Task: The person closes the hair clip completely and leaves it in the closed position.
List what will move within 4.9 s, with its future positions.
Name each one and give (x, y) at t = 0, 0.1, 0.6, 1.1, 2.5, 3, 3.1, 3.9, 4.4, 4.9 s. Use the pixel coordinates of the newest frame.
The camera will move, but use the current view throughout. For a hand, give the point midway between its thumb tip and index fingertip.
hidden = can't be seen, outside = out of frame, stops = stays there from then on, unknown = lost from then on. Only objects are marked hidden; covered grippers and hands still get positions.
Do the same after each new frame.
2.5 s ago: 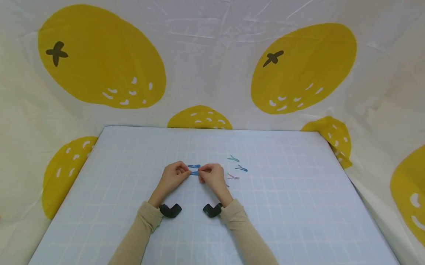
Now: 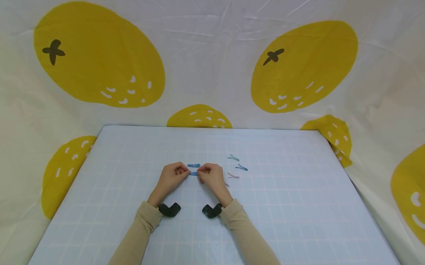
red snap hair clip: (227, 184) (227, 184) (227, 184) (227, 184) (223, 183) (223, 182) (223, 182) (225, 175) stops
left hand: (187, 173) (187, 173) (189, 172) (198, 172) (220, 180) (221, 183) (222, 182) (224, 182) (222, 178) (220, 176)
right hand: (196, 173) (196, 173) (198, 170) (210, 167) (224, 185) (224, 187) (224, 187) (223, 180) stops

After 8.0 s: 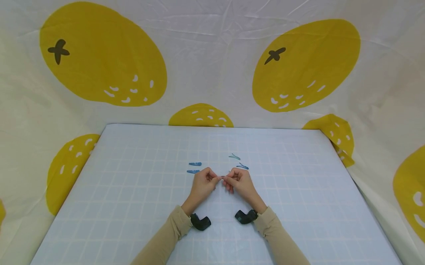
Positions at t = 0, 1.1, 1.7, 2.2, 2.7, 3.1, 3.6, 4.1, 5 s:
red snap hair clip: (222, 176) (223, 175) (221, 173) (218, 173) (207, 177) (197, 179) (193, 179) stops
left hand: (218, 180) (219, 178) (218, 176) (214, 176) (201, 180) (191, 182) (187, 181) stops
right hand: (224, 181) (225, 178) (224, 176) (220, 176) (208, 179) (200, 180) stops

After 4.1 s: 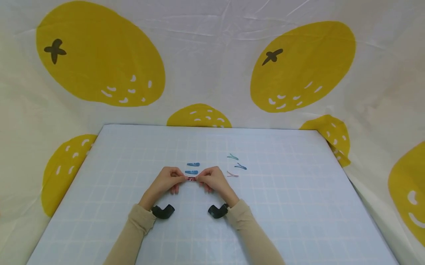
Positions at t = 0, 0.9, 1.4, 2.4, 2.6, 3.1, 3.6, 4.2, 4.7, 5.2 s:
left hand: (184, 181) (184, 182) (183, 182) (184, 181) (184, 181) (184, 181) (184, 181) (185, 181) (186, 178) (199, 171)
right hand: (195, 181) (195, 182) (195, 181) (196, 179) (196, 179) (196, 179) (197, 175) (208, 167) (229, 160) (241, 158)

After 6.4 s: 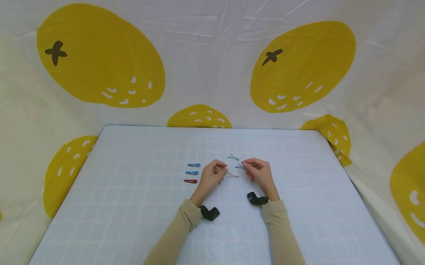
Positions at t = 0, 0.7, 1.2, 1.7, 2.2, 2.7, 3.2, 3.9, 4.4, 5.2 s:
left hand: (226, 170) (228, 173) (229, 176) (229, 178) (229, 178) (229, 177) (230, 177) (230, 172) (227, 174) (224, 177)
right hand: (243, 165) (235, 173) (235, 177) (235, 178) (234, 178) (234, 178) (235, 178) (234, 174) (232, 174) (231, 176)

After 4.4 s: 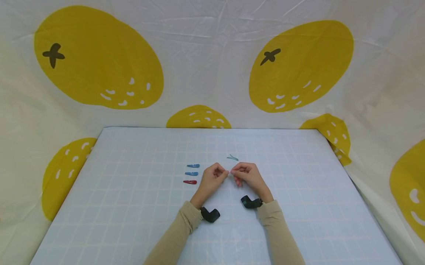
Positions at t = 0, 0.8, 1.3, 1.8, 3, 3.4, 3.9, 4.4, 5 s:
pink snap hair clip: (230, 172) (229, 174) (229, 174) (228, 174) (223, 171) (221, 169) (219, 166) (212, 163) (209, 165)
left hand: (226, 174) (224, 177) (224, 177) (224, 176) (219, 173) (216, 171) (213, 166) (206, 164) (203, 166)
right hand: (231, 174) (230, 177) (230, 176) (229, 175) (226, 173) (224, 170) (222, 166) (215, 163) (212, 165)

